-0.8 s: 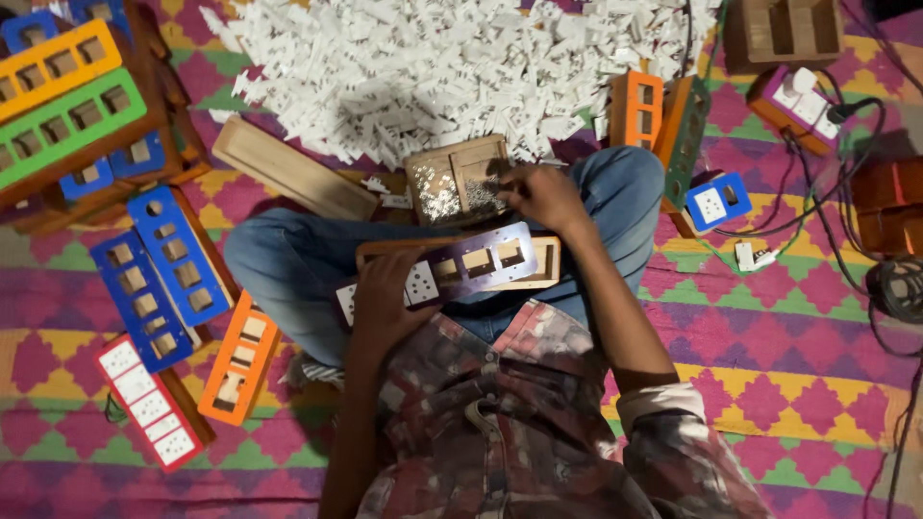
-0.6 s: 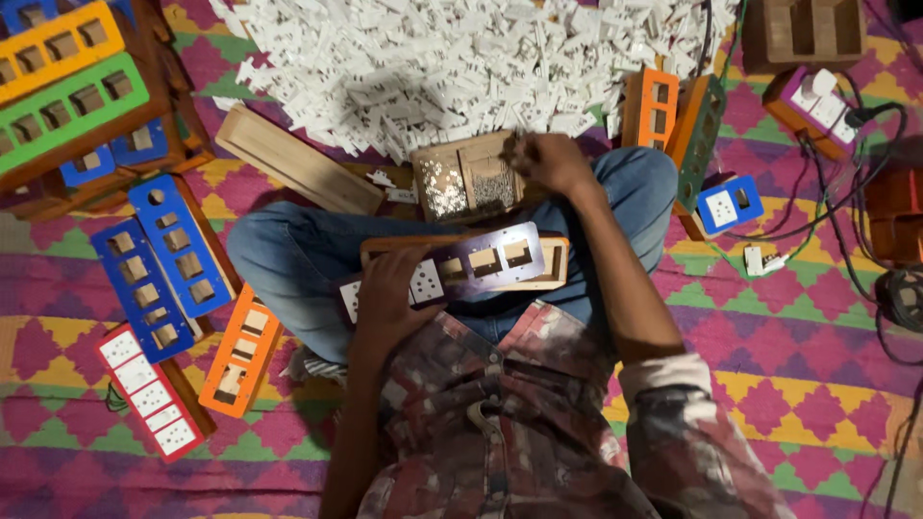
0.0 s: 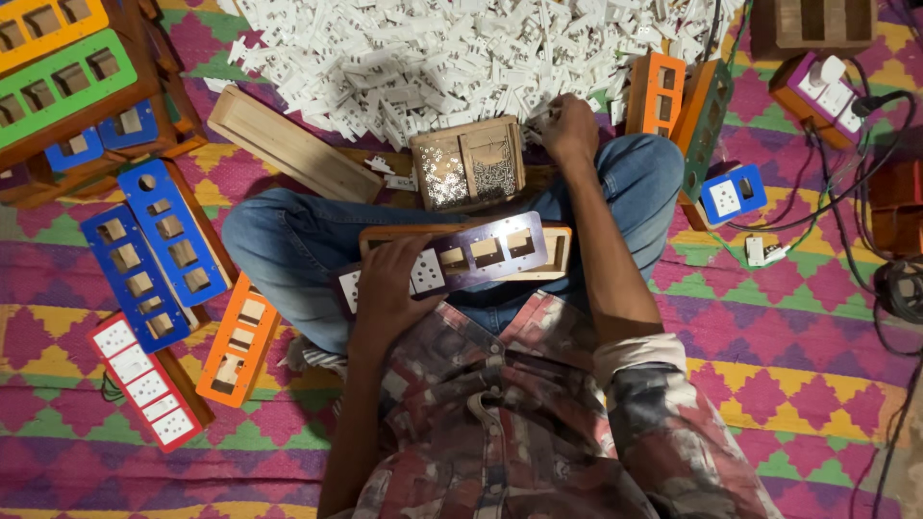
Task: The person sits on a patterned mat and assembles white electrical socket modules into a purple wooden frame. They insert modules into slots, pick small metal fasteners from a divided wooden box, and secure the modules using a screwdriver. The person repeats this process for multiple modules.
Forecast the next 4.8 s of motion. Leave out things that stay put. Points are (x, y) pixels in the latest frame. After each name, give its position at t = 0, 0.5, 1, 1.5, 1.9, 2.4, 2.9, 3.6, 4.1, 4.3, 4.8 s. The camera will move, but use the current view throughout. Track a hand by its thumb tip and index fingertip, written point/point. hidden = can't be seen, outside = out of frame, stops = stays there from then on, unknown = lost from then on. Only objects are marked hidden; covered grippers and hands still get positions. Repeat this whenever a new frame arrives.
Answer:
white socket module: hidden hidden hidden (493, 229) (456, 269) stops
left hand: (444, 296)/(427, 237) (443, 296)/(426, 238) (444, 301)/(426, 240) (443, 303)/(427, 244) (444, 304)/(427, 244) (456, 311)/(425, 244) (453, 292)/(425, 245) (452, 293)/(424, 245) (456, 294)/(427, 242) (458, 302)/(427, 244) (458, 303)/(429, 244)
right hand: (543, 122)/(555, 108) (527, 134)/(528, 108) (532, 112)/(546, 100) (500, 241)/(499, 223) (470, 275)/(476, 262) (467, 273)/(482, 273) (514, 164)/(518, 161) (506, 179)/(496, 174) (503, 183)/(495, 179) stops

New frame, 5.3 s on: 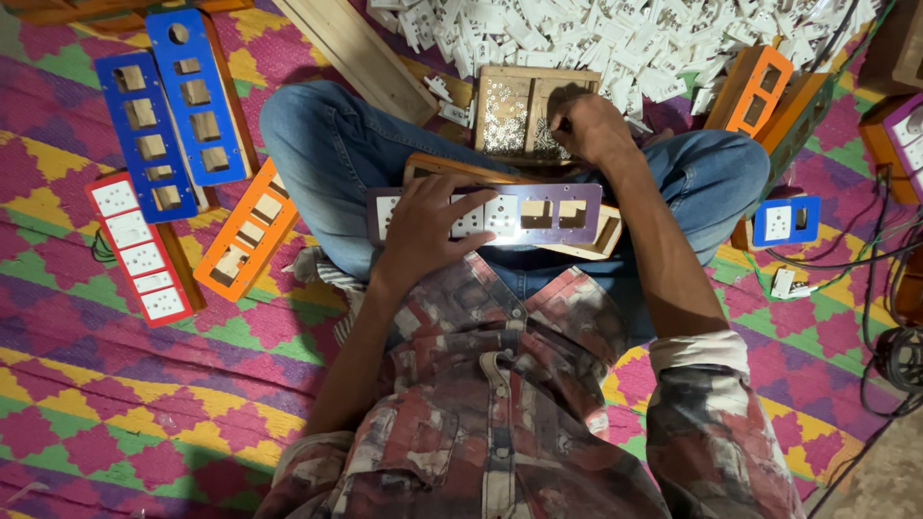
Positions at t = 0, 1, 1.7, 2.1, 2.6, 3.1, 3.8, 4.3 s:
purple switchboard faceplate: (485, 213) (486, 215) (485, 216) (485, 216) (485, 217) (484, 212) (365, 154) (287, 121)
white socket module: (502, 215) (504, 216) (504, 217) (502, 219) (500, 221) (502, 214) (382, 145) (302, 131)
left hand: (491, 236)/(493, 194) (492, 237)/(490, 196) (494, 238)/(493, 195) (493, 239)/(493, 196) (493, 237)/(495, 196) (489, 246)/(507, 193) (391, 176)/(377, 129) (280, 172)/(330, 124)
right hand: (563, 141)/(555, 127) (555, 125)/(542, 113) (520, 206)/(511, 198) (515, 210)/(505, 196) (502, 219)/(508, 208) (551, 223)/(570, 181) (618, 129)/(610, 129) (503, 96)/(507, 87)

